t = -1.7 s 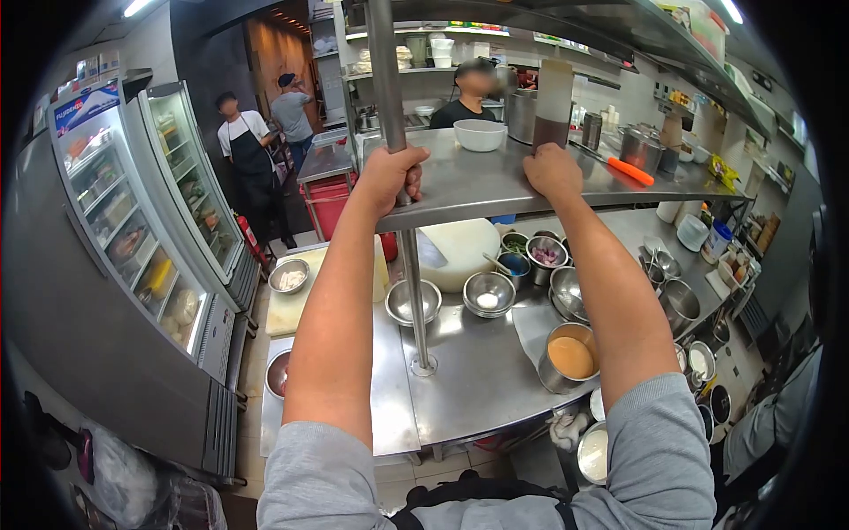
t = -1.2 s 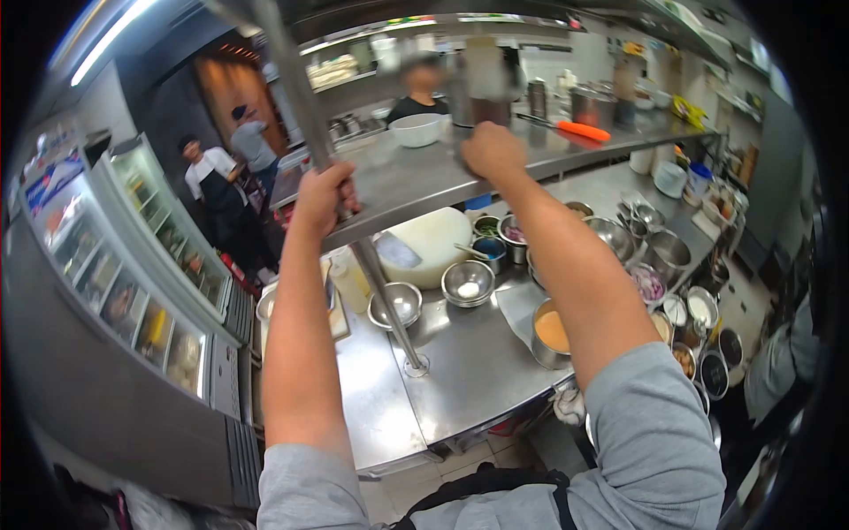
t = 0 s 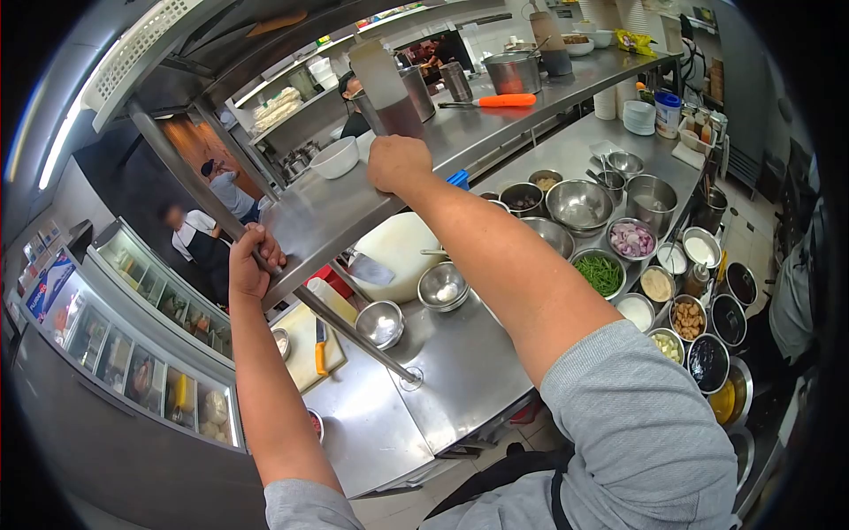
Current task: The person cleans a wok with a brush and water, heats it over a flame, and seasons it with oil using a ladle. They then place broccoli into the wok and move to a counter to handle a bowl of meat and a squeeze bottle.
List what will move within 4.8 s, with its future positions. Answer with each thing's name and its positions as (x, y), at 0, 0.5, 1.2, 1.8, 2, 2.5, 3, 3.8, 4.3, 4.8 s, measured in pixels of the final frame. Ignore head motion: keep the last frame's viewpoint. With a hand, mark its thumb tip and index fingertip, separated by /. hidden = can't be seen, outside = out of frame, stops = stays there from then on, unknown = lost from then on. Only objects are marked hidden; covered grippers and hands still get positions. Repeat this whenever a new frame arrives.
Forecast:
right hand: (385, 168)/(385, 166) (382, 169)/(383, 164) (378, 162)/(387, 152) (377, 159)/(388, 154) (376, 159)/(387, 154) (376, 159)/(387, 154) (374, 159)/(386, 155) (451, 250)/(463, 257) unknown

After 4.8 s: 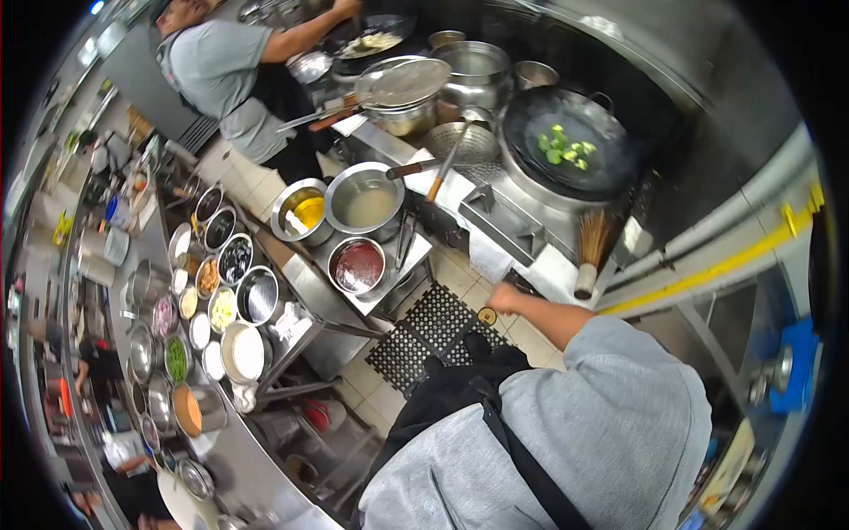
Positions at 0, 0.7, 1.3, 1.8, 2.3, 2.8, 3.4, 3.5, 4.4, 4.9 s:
left hand: (140, 529)/(133, 529) (373, 503)/(369, 502) outside outside outside outside outside outside outside outside
right hand: (487, 303)/(498, 307) (433, 304)/(431, 299) (244, 421)/(257, 418) (241, 424)/(256, 417) (239, 426)/(256, 422) (238, 425)/(256, 421) (239, 423)/(257, 420) (237, 426)/(256, 422) (267, 435)/(258, 429) (266, 423)/(261, 420)

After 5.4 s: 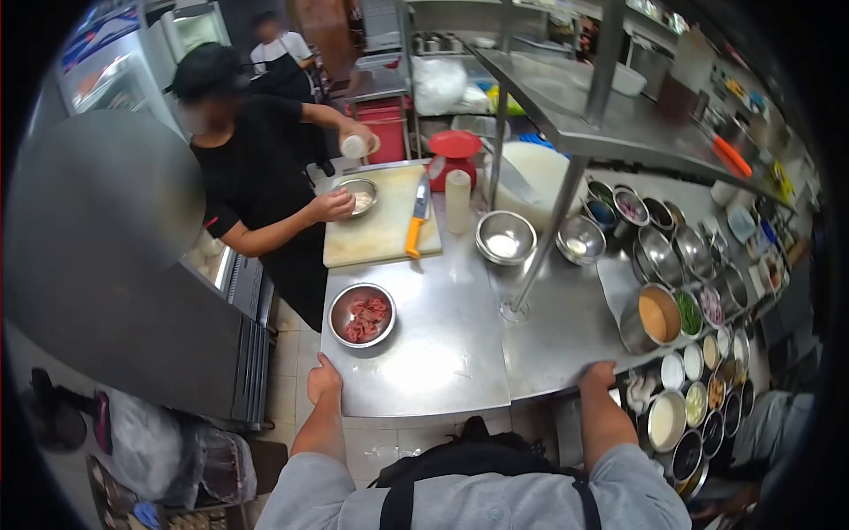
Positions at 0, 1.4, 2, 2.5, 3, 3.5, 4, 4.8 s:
right hand: (588, 369)/(605, 366) (616, 361)/(600, 370) stops

